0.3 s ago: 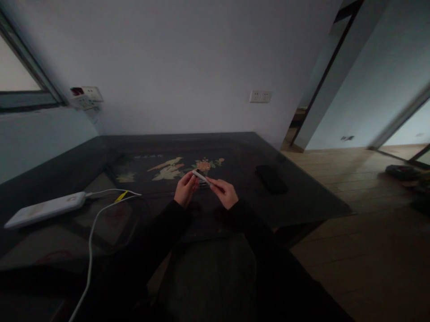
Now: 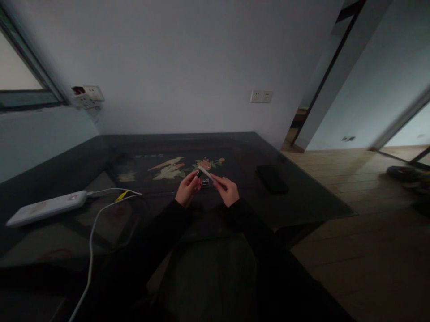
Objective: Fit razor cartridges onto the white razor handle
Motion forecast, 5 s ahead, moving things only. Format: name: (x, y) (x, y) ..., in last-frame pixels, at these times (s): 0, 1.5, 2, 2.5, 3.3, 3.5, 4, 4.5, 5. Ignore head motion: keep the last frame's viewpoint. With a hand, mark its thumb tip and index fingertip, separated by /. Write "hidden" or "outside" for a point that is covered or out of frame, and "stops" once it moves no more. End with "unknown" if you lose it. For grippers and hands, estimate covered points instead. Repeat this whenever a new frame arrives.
right hand: (215, 183)/(210, 175) (210, 187)/(206, 179) (211, 187)/(207, 178) (210, 187)/(207, 179) (209, 190)/(205, 182) (211, 187)/(207, 180) (210, 189)/(206, 178) (211, 187)/(207, 176) (209, 191)/(203, 180)

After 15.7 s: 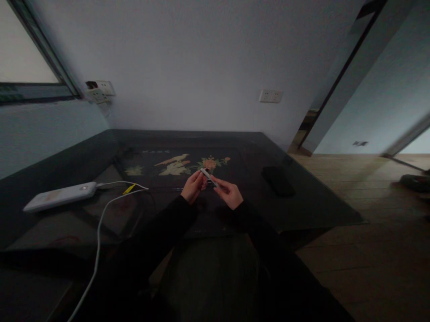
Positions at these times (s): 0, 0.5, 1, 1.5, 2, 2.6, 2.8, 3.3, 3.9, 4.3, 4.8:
white razor handle: (210, 177) (214, 175) (211, 176) (214, 175) (212, 176) (214, 173) (223, 168) (221, 176) stops
left hand: (205, 172)/(209, 171) (205, 173)/(208, 171) (205, 173)/(209, 171) (206, 173)/(208, 170) (206, 173)/(209, 170) (204, 172)/(206, 169) (202, 170)/(203, 169) (215, 183)/(212, 176) (214, 187)/(210, 181) (213, 189)/(207, 184) (209, 180)/(209, 181)
right hand: (214, 189)/(210, 177) (217, 185)/(214, 173) (215, 188)/(211, 176) (217, 185)/(214, 174) (215, 188)/(211, 176) (218, 185)/(214, 171) (223, 174)/(223, 164) (223, 180)/(222, 177) (214, 179)/(216, 184) (212, 185)/(215, 188) (215, 181)/(217, 184)

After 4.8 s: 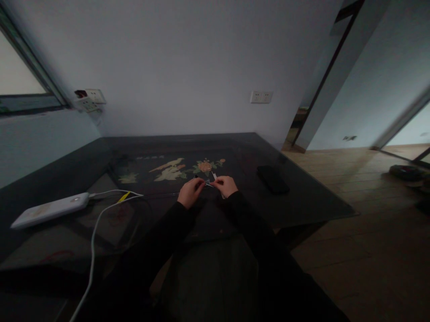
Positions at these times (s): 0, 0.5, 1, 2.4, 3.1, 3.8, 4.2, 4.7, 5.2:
white razor handle: (216, 179) (220, 190) (220, 191) (221, 192) (214, 177) stops
left hand: (205, 184)/(205, 184) (207, 188)/(203, 179) (206, 191)/(203, 180) (206, 193)/(204, 186) (205, 189)/(205, 187) stops

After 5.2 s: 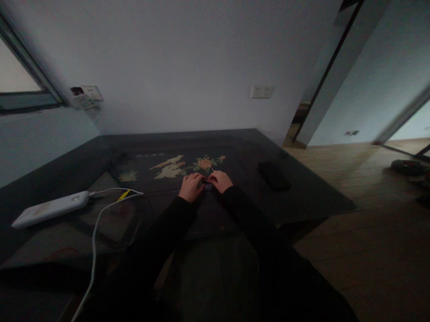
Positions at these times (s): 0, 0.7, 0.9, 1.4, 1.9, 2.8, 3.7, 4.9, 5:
white razor handle: (214, 173) (214, 173) (217, 180) (218, 185) stops
black razor cartridge: hidden hidden hidden hidden hidden (193, 179) (201, 168) (204, 170) (204, 170)
small silver-edged razor cartridge: hidden (207, 180) (207, 177) (207, 174) (206, 175) (208, 171) (210, 168) stops
left hand: (203, 185)/(206, 181) (205, 185)/(206, 183) (206, 183)/(206, 181) (205, 178)/(204, 175) (205, 178)/(205, 176) (194, 181)/(190, 179) (200, 173)/(202, 171) (203, 176)/(203, 172) (203, 176)/(203, 172)
right hand: (209, 180)/(208, 182) (208, 182)/(208, 182) (209, 177)/(210, 179) (209, 170)/(210, 183) (207, 175)/(206, 181) (209, 172)/(208, 174) (209, 171)/(210, 169) (211, 171)/(210, 164) (211, 171)/(210, 164)

